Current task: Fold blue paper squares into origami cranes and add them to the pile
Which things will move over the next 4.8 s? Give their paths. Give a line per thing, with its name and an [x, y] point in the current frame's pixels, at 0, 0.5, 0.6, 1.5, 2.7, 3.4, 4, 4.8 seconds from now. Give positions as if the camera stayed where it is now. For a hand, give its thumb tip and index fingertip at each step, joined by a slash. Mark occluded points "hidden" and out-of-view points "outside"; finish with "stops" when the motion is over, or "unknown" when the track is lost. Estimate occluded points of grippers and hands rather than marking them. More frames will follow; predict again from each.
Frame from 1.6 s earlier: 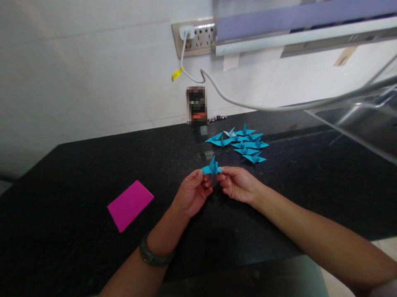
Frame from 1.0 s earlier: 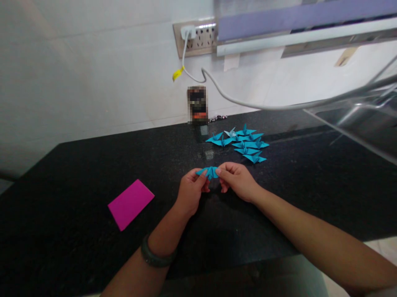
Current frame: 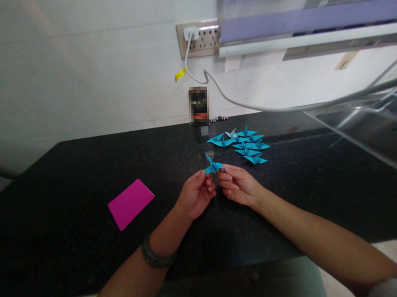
blue origami crane: [213, 167] [214, 166] [214, 165] [223, 155] [227, 151] stops
pink paper square: [131, 204] [131, 204] [131, 204] [131, 204] [131, 204] [131, 204] [125, 209] [125, 208]
left hand: [208, 172]/[209, 178] [206, 171]/[206, 177] [206, 170]/[205, 178] [206, 169]/[208, 175] [178, 177]/[176, 177] [143, 210]/[140, 193] [134, 202]/[132, 206] [140, 205]/[123, 208]
right hand: [221, 167]/[222, 171] [225, 158]/[229, 169] [226, 155]/[232, 168] [230, 158]/[232, 164] [227, 162]/[237, 171] [222, 171]/[231, 177] stops

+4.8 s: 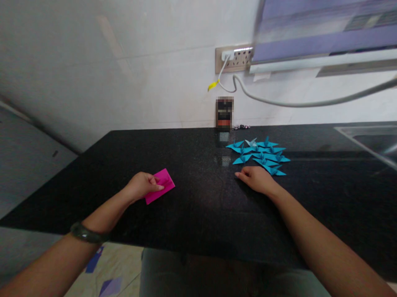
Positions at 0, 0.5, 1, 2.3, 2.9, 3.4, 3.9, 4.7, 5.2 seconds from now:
pink paper square: [159, 185] [159, 185] [186, 158] [231, 162] [222, 160] [228, 163] [228, 165] [228, 168] [229, 170]
left hand: [165, 188]/[153, 188] [166, 180]/[149, 185] [182, 158]/[183, 160] [221, 164]/[221, 167] [216, 162]/[219, 160] [226, 168]/[226, 164] [225, 167]/[224, 167] [226, 169]/[224, 170] [227, 169]/[225, 171]
right hand: [237, 173]/[244, 181] [237, 174]/[244, 181] [234, 176]/[239, 181] [239, 164]/[238, 164] [234, 174]/[231, 175] [235, 170]/[240, 174] [237, 165]/[240, 171] [236, 170]/[230, 165] [236, 170]/[228, 166]

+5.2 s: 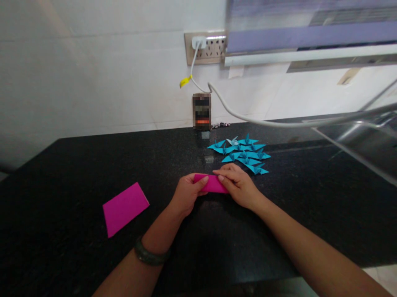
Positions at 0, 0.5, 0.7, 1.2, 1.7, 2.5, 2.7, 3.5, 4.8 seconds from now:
right hand: [220, 177]/[212, 173] [225, 173]/[217, 170] [224, 175]/[217, 173] [218, 177]/[221, 179] [219, 175]/[220, 178] [219, 176]/[221, 178] [220, 176]/[221, 179] [222, 179]/[222, 183] [212, 184]/[213, 184]

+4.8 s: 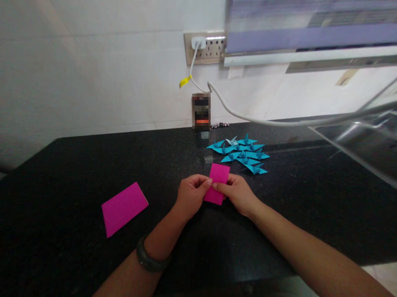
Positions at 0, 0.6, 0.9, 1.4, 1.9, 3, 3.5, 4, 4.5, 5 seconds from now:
pink paper square: [216, 183] [209, 178] [215, 177] [213, 184] [211, 179] [213, 185] [209, 180] [210, 172] [204, 183] [209, 180]
left hand: [212, 181]/[211, 184] [206, 175]/[205, 177] [211, 179]/[210, 183] [213, 183]/[214, 182] [198, 174]/[200, 171] [199, 173]/[201, 178] [204, 172]/[203, 175] [196, 168]/[203, 171] [203, 173]/[207, 173] [200, 169]/[214, 173]
right hand: [211, 184]/[212, 184] [215, 179]/[218, 182] [221, 173]/[222, 177] [219, 184]/[216, 186] [222, 180]/[220, 183] [221, 178]/[221, 184] [223, 174]/[224, 181] [219, 174]/[222, 179] [224, 185]/[214, 180] [216, 179]/[219, 185]

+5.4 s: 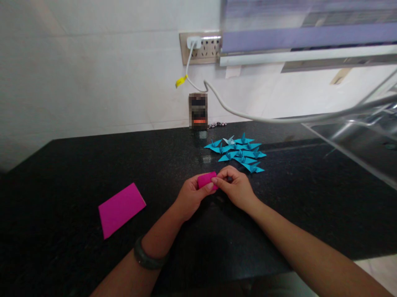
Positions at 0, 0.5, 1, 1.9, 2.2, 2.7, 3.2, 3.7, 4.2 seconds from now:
pink paper square: [207, 181] [208, 183] [208, 183] [214, 195] [216, 198] [214, 193] [206, 181] [211, 185] [217, 186]
left hand: [215, 184]/[216, 178] [214, 181]/[217, 178] [213, 182]/[216, 180] [212, 189]/[214, 190] [212, 191]/[214, 196] [210, 186]/[212, 190] [201, 177]/[203, 180] [206, 180]/[207, 183] [211, 186]/[210, 190]
right hand: [213, 178]/[218, 182] [214, 176]/[218, 179] [215, 177]/[218, 179] [216, 188]/[218, 190] [216, 188]/[218, 191] [215, 184]/[216, 189] [222, 174]/[223, 179] [216, 179]/[218, 185] [218, 176]/[220, 180]

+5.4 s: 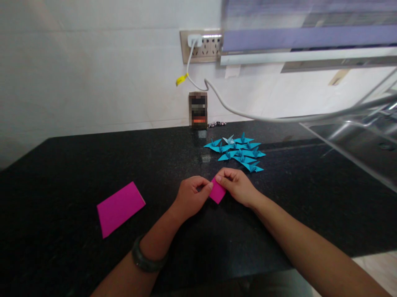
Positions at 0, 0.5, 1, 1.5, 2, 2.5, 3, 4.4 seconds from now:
pink paper square: [216, 191] [215, 194] [209, 182] [208, 185] [216, 181] [207, 186] [214, 185] [202, 194]
left hand: [211, 185]/[211, 192] [209, 183]/[210, 190] [204, 175]/[204, 181] [206, 177]/[205, 181] [209, 177]/[210, 176] [204, 178]/[205, 181] [212, 184]/[212, 186] [204, 185]/[208, 181]
right hand: [215, 178]/[218, 185] [214, 180]/[215, 187] [215, 176]/[214, 179] [213, 179]/[217, 187] [219, 172]/[222, 181] [215, 182]/[211, 177] [215, 175]/[217, 183] [221, 189]/[207, 190]

